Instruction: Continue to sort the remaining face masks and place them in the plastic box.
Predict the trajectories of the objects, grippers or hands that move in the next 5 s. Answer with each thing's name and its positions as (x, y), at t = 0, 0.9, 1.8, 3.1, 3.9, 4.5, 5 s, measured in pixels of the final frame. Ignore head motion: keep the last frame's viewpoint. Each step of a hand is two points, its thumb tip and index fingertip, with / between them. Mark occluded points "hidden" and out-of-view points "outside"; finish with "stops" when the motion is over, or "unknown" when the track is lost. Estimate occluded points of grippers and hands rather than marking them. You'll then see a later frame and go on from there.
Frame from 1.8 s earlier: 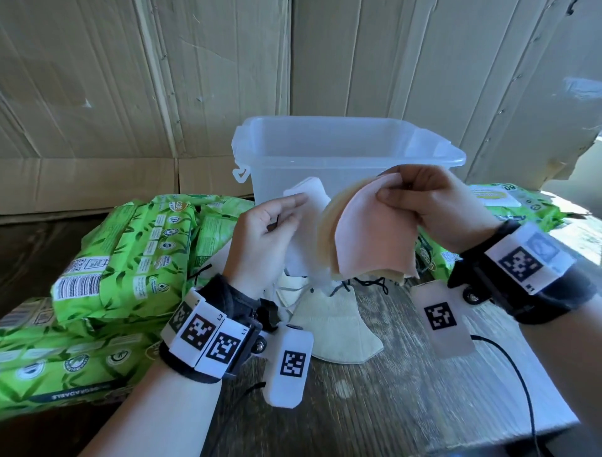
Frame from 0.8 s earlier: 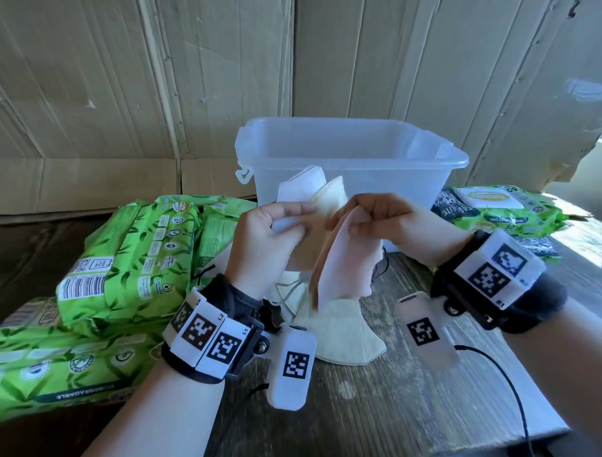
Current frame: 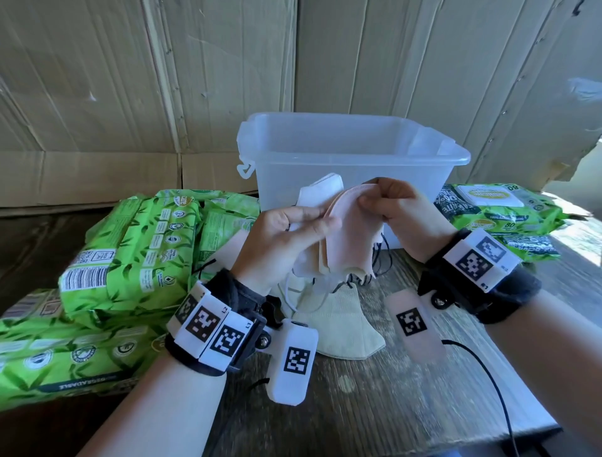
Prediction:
stack of face masks: (336, 231) (346, 235) (321, 237) (338, 248) (336, 251) (346, 246) (340, 248)
left hand: (345, 220)/(340, 219) (325, 233)/(333, 204) (326, 217)/(323, 235) (315, 201)/(338, 219) (335, 226)/(346, 214) (333, 230)/(335, 184) (331, 239)/(339, 196)
right hand: (359, 201)/(349, 200) (361, 212)/(369, 208) (334, 221)/(325, 190) (338, 221)/(349, 217) (335, 228)/(342, 216) (340, 232)/(342, 181) (334, 232)/(357, 206)

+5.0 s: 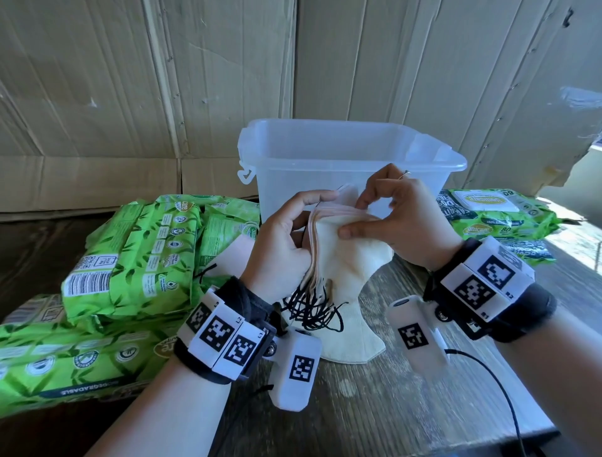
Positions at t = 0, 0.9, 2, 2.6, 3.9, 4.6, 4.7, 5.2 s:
stack of face masks: (340, 253) (345, 214) (340, 247) (290, 210) (318, 241) (316, 241) (314, 241) (320, 247)
cream face mask: (350, 337) (350, 337) (350, 337) (350, 337) (360, 210) (395, 192) (398, 186) (378, 264)
left hand: (332, 243)/(339, 201) (316, 205)/(313, 215) (325, 235)/(341, 231) (259, 214)/(283, 187) (340, 235)/(331, 238) (318, 230)/(330, 214) (316, 229)/(328, 214) (346, 250)/(345, 228)
right hand: (334, 236)/(357, 211) (363, 207)/(365, 187) (338, 260)/(339, 231) (323, 320)/(277, 275) (342, 220)/(349, 202) (389, 185)/(413, 183) (403, 176)/(422, 174) (355, 227)/(368, 219)

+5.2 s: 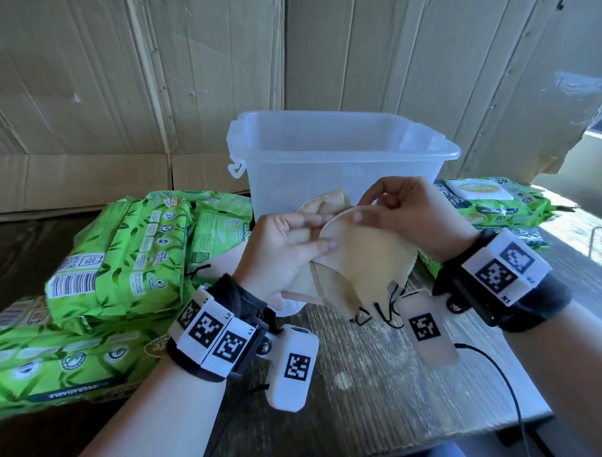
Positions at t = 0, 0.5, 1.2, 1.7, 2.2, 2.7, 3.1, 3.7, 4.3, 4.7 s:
stack of face masks: (312, 240) (307, 246) (312, 251) (325, 253) (329, 255) (326, 239) (270, 176) (281, 182) (382, 235) (350, 262)
cream face mask: (369, 256) (355, 256) (343, 265) (411, 191) (339, 264) (331, 242) (271, 179) (281, 185) hidden hidden
white face mask: (287, 305) (287, 305) (287, 305) (287, 305) (287, 305) (287, 305) (287, 305) (320, 265) (438, 239) (366, 217)
pink face mask: (223, 264) (223, 264) (223, 264) (223, 264) (223, 264) (223, 264) (223, 264) (298, 254) (482, 242) (432, 213)
left hand: (339, 243)/(338, 221) (315, 201)/(332, 217) (335, 260)/(329, 230) (321, 201)/(332, 223) (327, 239)/(348, 234) (314, 232)/(329, 176) (252, 165)/(269, 143) (253, 174)/(268, 150) (414, 256)/(401, 226) (360, 230)/(361, 228)
right hand: (348, 219)/(360, 210) (352, 236)/(360, 219) (337, 252)/(345, 232) (402, 190)/(437, 199) (354, 234)/(354, 213) (357, 214)/(359, 216) (282, 331)/(254, 264) (322, 243)/(331, 243) (399, 215)/(407, 239) (355, 229)/(363, 238)

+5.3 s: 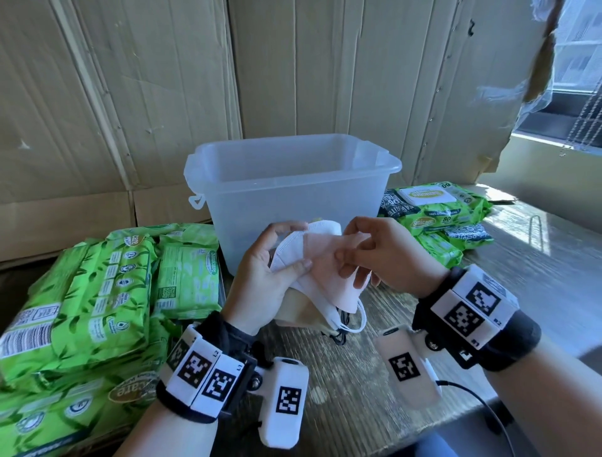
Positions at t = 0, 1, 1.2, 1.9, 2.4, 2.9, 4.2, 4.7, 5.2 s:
stack of face masks: (309, 292) (307, 280) (307, 278) (303, 274) (312, 269) (315, 270) (316, 280) (313, 268) (305, 238)
white face mask: (296, 259) (312, 279) (289, 232) (285, 224) (299, 223) hidden hidden hidden hidden
pink face mask: (334, 269) (315, 247) (322, 251) (310, 260) (314, 265) (313, 274) hidden hidden hidden
left hand: (311, 262)/(310, 231) (308, 241)/(310, 240) (306, 261)/(299, 236) (308, 251)/(309, 239) (310, 258)/(309, 242) (305, 258)/(293, 217) (299, 252)/(309, 246) (301, 249)/(289, 205) (291, 240)/(276, 210)
right hand: (335, 256)/(346, 247) (339, 297)/(311, 233) (345, 298)/(312, 252) (328, 240)/(347, 218) (320, 246)/(328, 212) (319, 249)/(338, 241) (309, 243)/(318, 226) (299, 253)/(312, 207) (309, 218)/(305, 203)

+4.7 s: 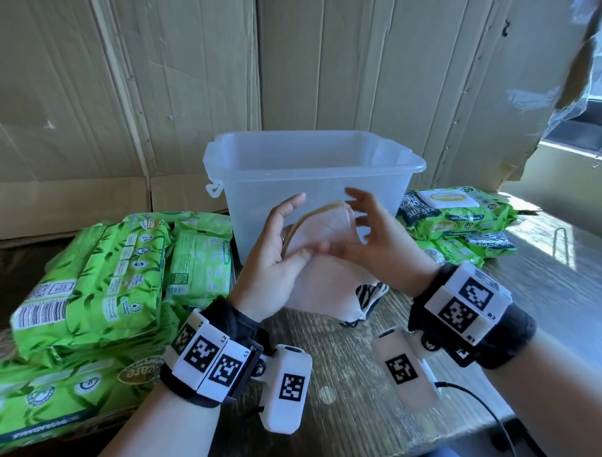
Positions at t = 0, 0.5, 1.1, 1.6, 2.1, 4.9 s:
stack of face masks: (329, 264) (324, 234) (331, 252) (328, 250) (337, 255) (288, 234)
left hand: (318, 243)/(309, 197) (309, 233)/(295, 202) (312, 242)/(316, 210) (306, 240)/(304, 201) (307, 238)/(314, 205) unknown
right hand: (316, 247)/(332, 202) (329, 212)/(325, 197) (332, 227)/(332, 208) (344, 213)/(353, 193) (344, 211)/(355, 211) unknown

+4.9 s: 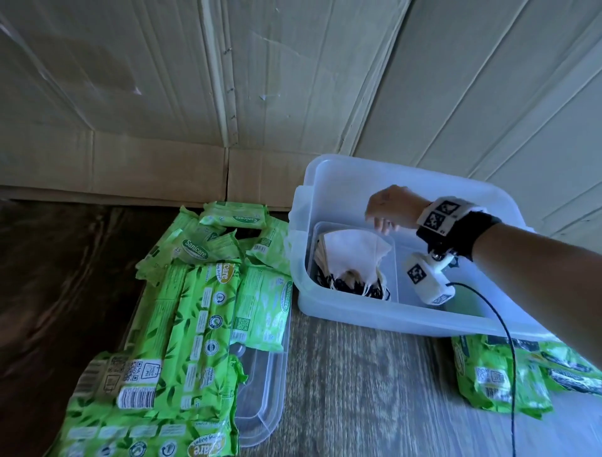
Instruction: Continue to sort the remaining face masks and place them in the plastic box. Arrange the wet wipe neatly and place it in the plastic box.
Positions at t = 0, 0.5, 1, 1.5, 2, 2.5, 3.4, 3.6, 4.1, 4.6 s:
stack of face masks: (352, 258) (352, 258) (407, 177) (368, 193) (357, 193) (347, 193) (347, 189) (357, 197) (316, 151) (293, 154)
small clear plastic container: (356, 266) (378, 236) (421, 180) (405, 212) (399, 210) (393, 208) (397, 207) (408, 214) (353, 157) (309, 152)
green wet wipe pack with white lid: (536, 349) (536, 349) (536, 349) (536, 349) (536, 349) (548, 317) (577, 315) (559, 308) outside (417, 248)

